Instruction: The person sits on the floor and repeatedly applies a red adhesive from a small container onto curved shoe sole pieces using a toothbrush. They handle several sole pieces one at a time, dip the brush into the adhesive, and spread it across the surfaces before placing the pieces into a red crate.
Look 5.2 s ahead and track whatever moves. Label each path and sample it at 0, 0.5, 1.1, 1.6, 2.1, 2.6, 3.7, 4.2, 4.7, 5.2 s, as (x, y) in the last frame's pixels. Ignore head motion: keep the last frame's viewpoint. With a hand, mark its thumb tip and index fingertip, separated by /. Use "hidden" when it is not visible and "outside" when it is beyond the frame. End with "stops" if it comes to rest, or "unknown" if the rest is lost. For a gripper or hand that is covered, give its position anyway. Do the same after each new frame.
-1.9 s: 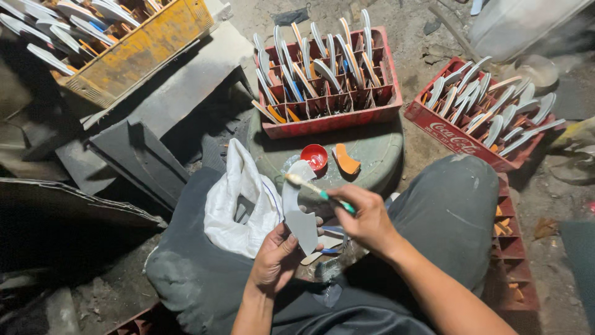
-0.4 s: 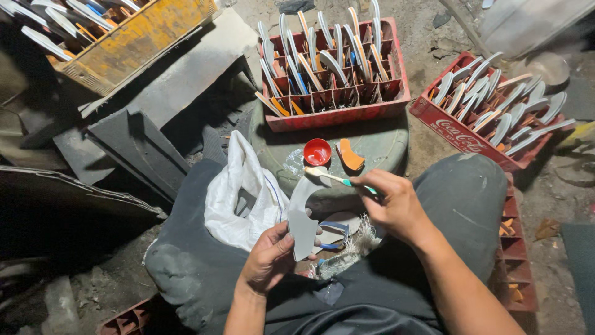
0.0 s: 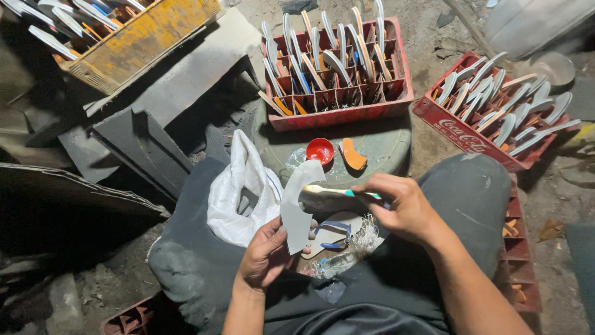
green and white toothbrush: (344, 193) (331, 190) (327, 181) (328, 152) (341, 155) (353, 188) (363, 180) (354, 165) (332, 146) (343, 150)
long gray curved sole piece: (293, 206) (303, 206) (280, 203) (272, 194) (281, 189) (295, 183) (320, 202) (310, 205) (292, 203) (303, 201)
left hand: (285, 230)/(303, 217) (298, 233)/(316, 219) (281, 230)/(291, 207) (274, 230)/(269, 205) (272, 221)/(270, 194) (279, 213)/(280, 186) (293, 236)/(298, 202) (284, 236)/(288, 204) (269, 234)/(271, 206) (281, 233)/(282, 202)
right hand: (371, 206)/(356, 191) (357, 207)/(345, 191) (344, 196)/(336, 184) (341, 154)/(335, 150) (357, 162)/(354, 156) (368, 189)/(362, 182) (383, 197)/(374, 182) (381, 172)/(375, 162) (344, 149)/(335, 143) (351, 157)/(350, 149)

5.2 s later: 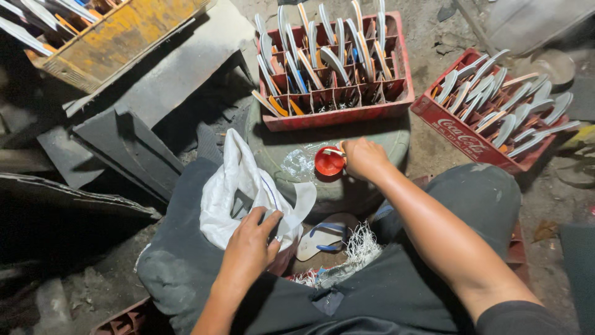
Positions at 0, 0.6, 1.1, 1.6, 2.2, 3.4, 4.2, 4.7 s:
green and white toothbrush: (340, 154) (322, 161) (320, 162) (345, 158) (366, 132) (336, 191) (341, 208) (359, 212)
long gray curved sole piece: (299, 210) (323, 206) (335, 194) (346, 183) (342, 193) (303, 196) (314, 195) (312, 196)
left hand: (277, 244)/(278, 212) (300, 221)/(309, 207) (321, 197)/(322, 194) (326, 206)/(330, 187) (319, 215)/(326, 191) (291, 224)/(288, 196) (296, 229)/(293, 197) (297, 227)/(294, 196)
right hand: (349, 161)/(348, 153) (329, 162)/(330, 158) (330, 166)/(333, 158) (361, 159)/(356, 153) (391, 144)/(382, 141) (358, 209)/(351, 195) (368, 226)/(359, 210) (383, 230)/(373, 213)

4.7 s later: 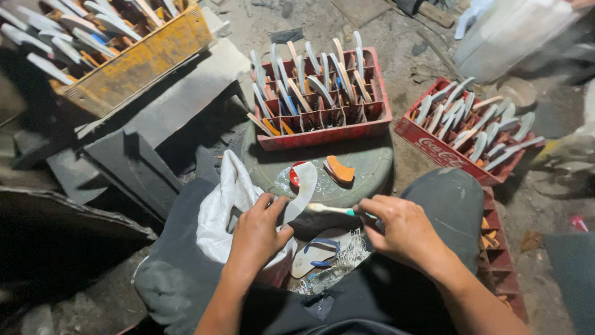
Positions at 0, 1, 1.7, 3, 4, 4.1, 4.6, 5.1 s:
green and white toothbrush: (344, 211) (345, 197) (362, 194) (368, 106) (376, 107) (378, 108) (373, 119) (332, 153)
long gray curved sole piece: (301, 198) (317, 217) (317, 212) (275, 108) (281, 119) stops
orange curved sole piece: (339, 169) (339, 169) (339, 169) (339, 169) (347, 176) (346, 177) (352, 166) (327, 183)
left hand: (289, 227)/(286, 198) (295, 246)/(297, 216) (300, 239)/(302, 213) (295, 121)/(288, 116) (341, 169)/(346, 160) (344, 166)/(345, 162) (348, 170)/(349, 157) (332, 196)/(323, 178)
right hand: (366, 226)/(356, 211) (370, 213)/(361, 196) (386, 210)/(376, 194) (380, 116)/(375, 107) (388, 116)/(383, 106) (390, 118)/(385, 109) (377, 131)/(379, 128) (340, 171)/(337, 173)

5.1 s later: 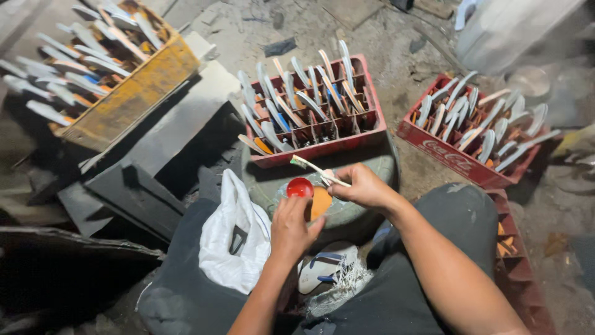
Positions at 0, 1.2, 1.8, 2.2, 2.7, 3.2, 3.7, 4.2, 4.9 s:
green and white toothbrush: (321, 172) (305, 190) (305, 192) (325, 191) (317, 256) (334, 241) (330, 246) (338, 244) (335, 259)
orange curved sole piece: (320, 202) (263, 235) (252, 241) (254, 242) (281, 241) (298, 258) (301, 259) (298, 263) (295, 249)
left hand: (321, 218)/(310, 201) (256, 253)/(254, 241) (248, 255)/(247, 245) (246, 250)/(246, 239) (265, 250)/(270, 239) (282, 262)/(290, 251) (283, 263)/(289, 257) (279, 266)/(286, 260) (276, 254)/(284, 248)
right hand: (329, 190)/(327, 192) (318, 196)/(314, 183) (317, 198)/(311, 190) (335, 205)/(334, 201) (338, 263)/(330, 253) (360, 257)/(345, 240) (361, 259)/(343, 243) (362, 256)/(350, 242) (362, 273)/(348, 256)

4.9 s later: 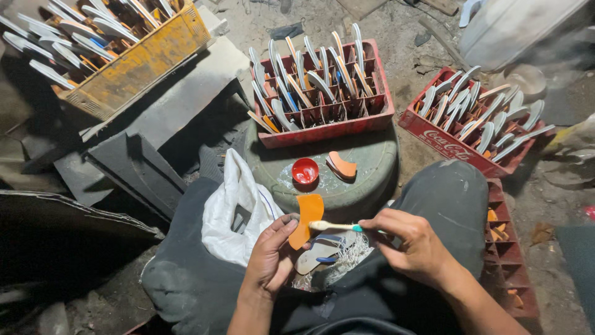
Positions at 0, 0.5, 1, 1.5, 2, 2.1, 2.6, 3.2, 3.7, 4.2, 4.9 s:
green and white toothbrush: (350, 227) (351, 210) (340, 226) (351, 191) (319, 194) (312, 217) (319, 205) (313, 209) (373, 84) (364, 105) (366, 104)
orange curved sole piece: (307, 220) (313, 233) (290, 217) (302, 240) (293, 220) (289, 215) (292, 221) (289, 217) (287, 199) (283, 119) (295, 128)
left hand: (290, 223)/(298, 217) (298, 234)/(308, 227) (293, 232)/(287, 196) (283, 247)/(292, 229) (276, 236)/(291, 215) (274, 232)/(289, 213) (278, 234)/(292, 212) (273, 229)/(287, 209) (283, 211)/(292, 188) (294, 124)/(286, 106) (287, 129)/(282, 119)
right hand: (376, 241)/(363, 224) (378, 223)/(364, 206) (333, 248)/(322, 247) (343, 223)/(341, 229) (342, 210)/(328, 193) (337, 228)/(322, 212) (345, 219)/(329, 200) (345, 218)/(325, 198) (383, 101)/(378, 97) (374, 110)/(371, 104) (376, 110)/(372, 104)

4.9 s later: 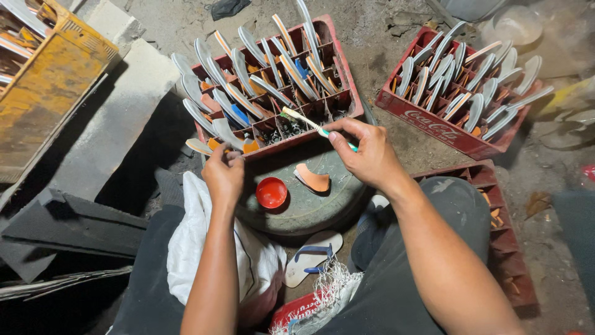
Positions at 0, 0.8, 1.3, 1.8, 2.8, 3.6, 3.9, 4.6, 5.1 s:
green and white toothbrush: (319, 129) (342, 130) (352, 122) (300, 168) (280, 189) (279, 196) (293, 202) (286, 271) (276, 279)
pale orange curved sole piece: (312, 179) (322, 181) (326, 179) (268, 238) outside (192, 307) (216, 255) (255, 259) (256, 261)
left hand: (238, 156)/(230, 143) (312, 184)/(317, 175) (313, 182)/(319, 178) (256, 260)/(261, 241) outside outside/(175, 325) (197, 281)/(205, 260) (236, 284)/(249, 271) (236, 289)/(251, 273)
right hand: (332, 137)/(327, 128) (351, 144)/(351, 131) (361, 137)/(360, 121) (322, 180)/(315, 168) (294, 195)/(295, 187) (295, 199)/(292, 194) (312, 205)/(309, 198) (307, 278)/(303, 269) (308, 286)/(298, 276)

